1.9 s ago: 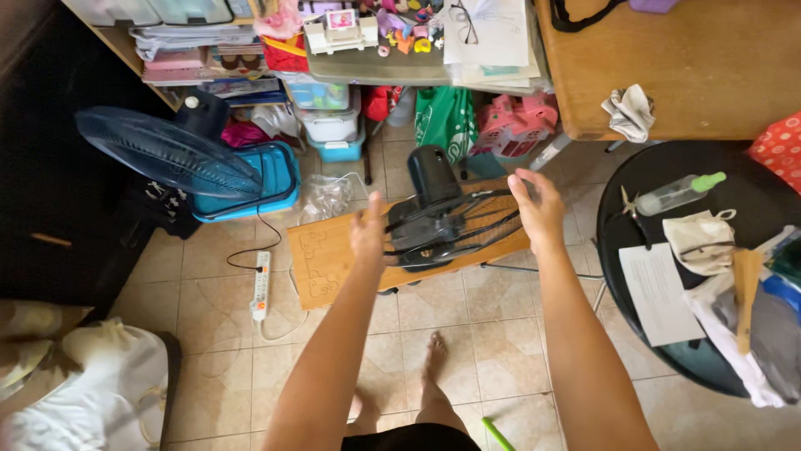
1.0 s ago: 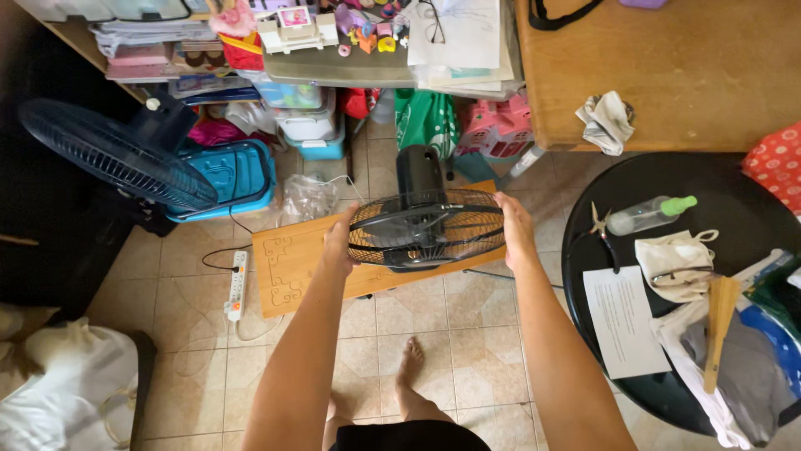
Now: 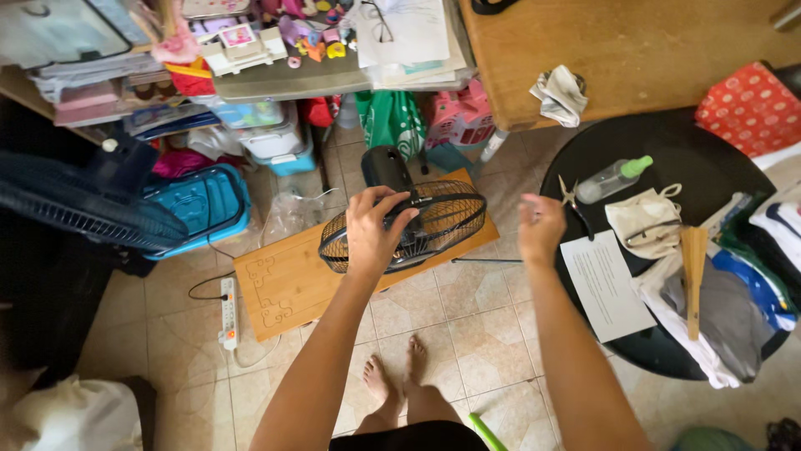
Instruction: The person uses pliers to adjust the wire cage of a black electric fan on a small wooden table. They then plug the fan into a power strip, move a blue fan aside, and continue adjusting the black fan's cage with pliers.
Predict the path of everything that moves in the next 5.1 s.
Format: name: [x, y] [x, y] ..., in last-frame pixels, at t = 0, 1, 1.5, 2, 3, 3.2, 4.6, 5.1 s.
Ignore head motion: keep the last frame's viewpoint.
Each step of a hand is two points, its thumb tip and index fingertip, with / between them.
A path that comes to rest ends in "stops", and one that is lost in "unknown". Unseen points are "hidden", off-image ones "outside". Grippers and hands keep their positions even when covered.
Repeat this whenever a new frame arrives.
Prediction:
black electric desk fan: [403, 217] [401, 212] [395, 217] [369, 215] [365, 214] [369, 212] [364, 227] [349, 221]
black-handled needle-nose pliers: [572, 207] [557, 198] [483, 207] [421, 148] [410, 179] [411, 181] [423, 193] [406, 197]
left hand: [415, 212]/[405, 195] [380, 202]/[359, 184] [350, 201]/[345, 204] [387, 252]/[333, 246] [364, 230]/[345, 243] [352, 215]/[347, 228] [367, 180]/[376, 159] [366, 177]/[371, 163]
right hand: [524, 206]/[527, 197] [563, 204]/[564, 199] [478, 205]/[477, 202] [428, 146]/[426, 144] [417, 177]/[411, 172] [415, 175]/[410, 171] [408, 190]/[410, 188] [394, 192]/[399, 193]

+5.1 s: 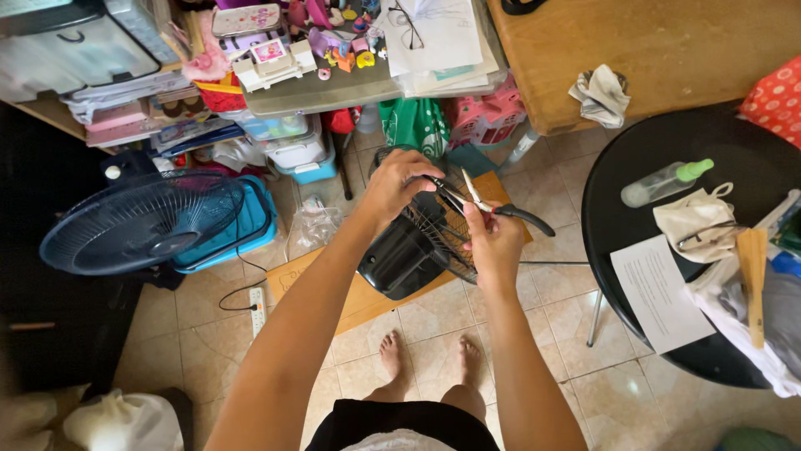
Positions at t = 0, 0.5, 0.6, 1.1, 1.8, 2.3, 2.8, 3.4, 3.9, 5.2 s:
black electric desk fan: [417, 233] [412, 235] [407, 235] [405, 231] stops
black-handled needle-nose pliers: [494, 212] [481, 224] [477, 224] [476, 222] [472, 226] [484, 226] [479, 224] stops
left hand: [434, 189]/[440, 175] [424, 195]/[425, 185] [423, 193]/[424, 183] [420, 189]/[423, 182] [416, 191]/[424, 184] [417, 190]/[423, 184] stops
right hand: [468, 205]/[470, 206] [465, 211]/[459, 217] [468, 209]/[461, 219] [469, 210]/[462, 205] [460, 229]/[452, 210] [474, 219]/[471, 213] [473, 211]/[467, 207] [472, 209]/[466, 207] [451, 222]/[455, 209] [470, 214]/[465, 212]

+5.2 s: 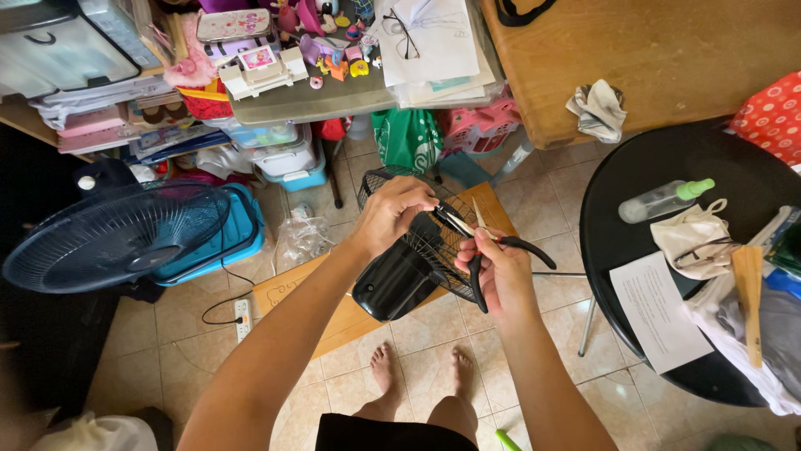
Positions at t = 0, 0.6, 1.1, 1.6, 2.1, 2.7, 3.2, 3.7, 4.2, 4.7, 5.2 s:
right hand: [482, 231]/[476, 229] [469, 234]/[471, 224] [483, 239]/[482, 230] [480, 231]/[472, 230] [468, 234]/[471, 223] [470, 248]/[459, 237] [474, 241]/[471, 233] [476, 237]/[472, 229] [472, 235]/[473, 226] [473, 241]/[464, 229] [483, 243]/[479, 229]

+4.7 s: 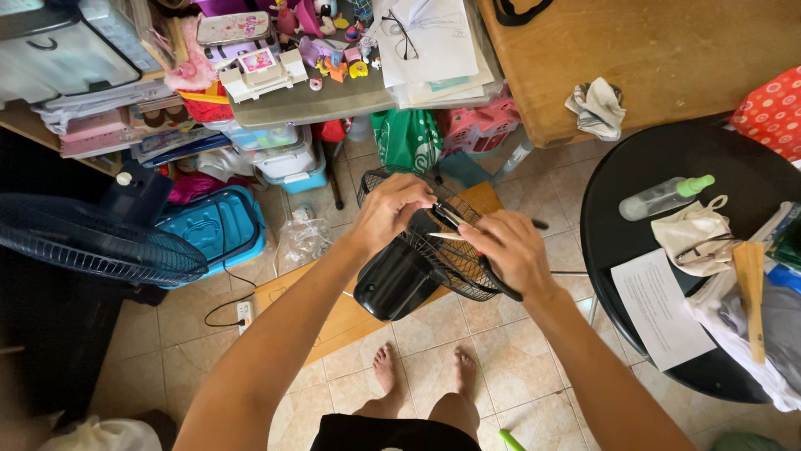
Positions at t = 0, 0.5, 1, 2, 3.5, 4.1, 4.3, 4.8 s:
right hand: [472, 237]/[463, 226] [482, 239]/[478, 225] [479, 230]/[476, 227] [482, 226]/[477, 230] [484, 229]/[479, 229] [480, 226]/[474, 231] [478, 225]/[473, 228] [471, 238]/[467, 221]

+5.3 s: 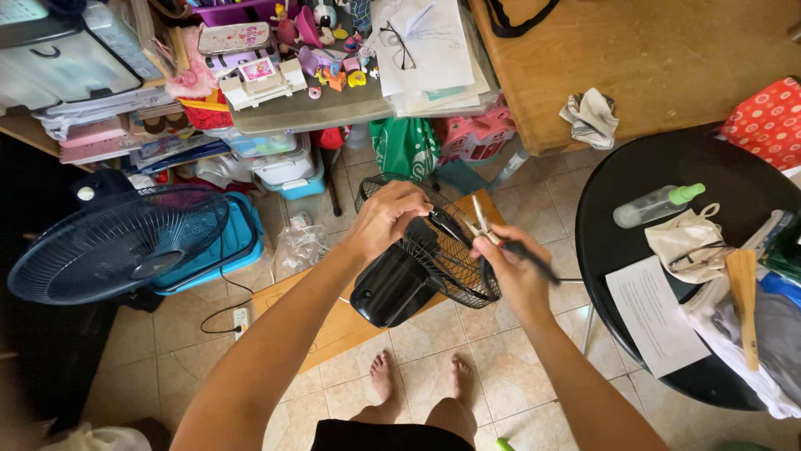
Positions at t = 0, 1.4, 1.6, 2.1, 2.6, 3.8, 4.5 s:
black-handled needle-nose pliers: [499, 244] [483, 246] [482, 245] [475, 255] [496, 251] [475, 254] [483, 250]
right hand: [478, 241]/[482, 228] [470, 242]/[472, 233] [467, 241]/[469, 232] [467, 245]/[460, 230] [481, 241]/[482, 223] [469, 249]/[461, 233] [478, 239]/[474, 238]

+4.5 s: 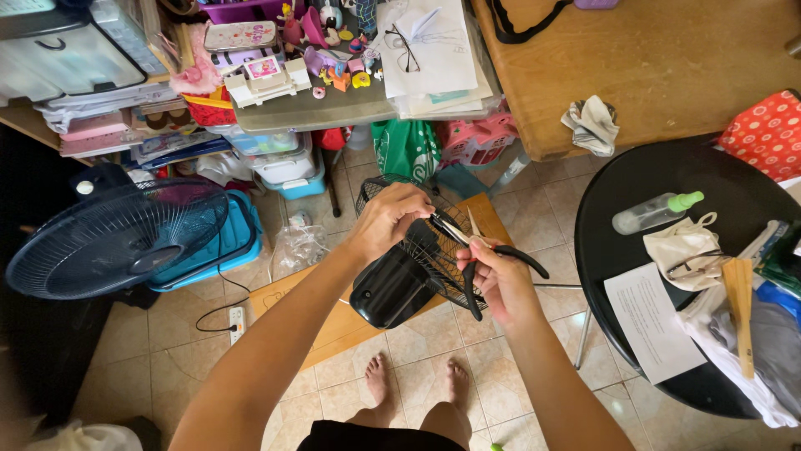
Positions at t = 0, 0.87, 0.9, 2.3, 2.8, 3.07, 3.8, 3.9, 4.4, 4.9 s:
right hand: [478, 243]/[474, 242] [465, 248]/[468, 235] [465, 249]/[467, 235] [469, 246]/[469, 240] [470, 250]/[468, 236] [485, 242]/[481, 238] [462, 248]/[463, 235] [466, 246]/[459, 235] [483, 244]/[479, 238] [475, 239]/[470, 239]

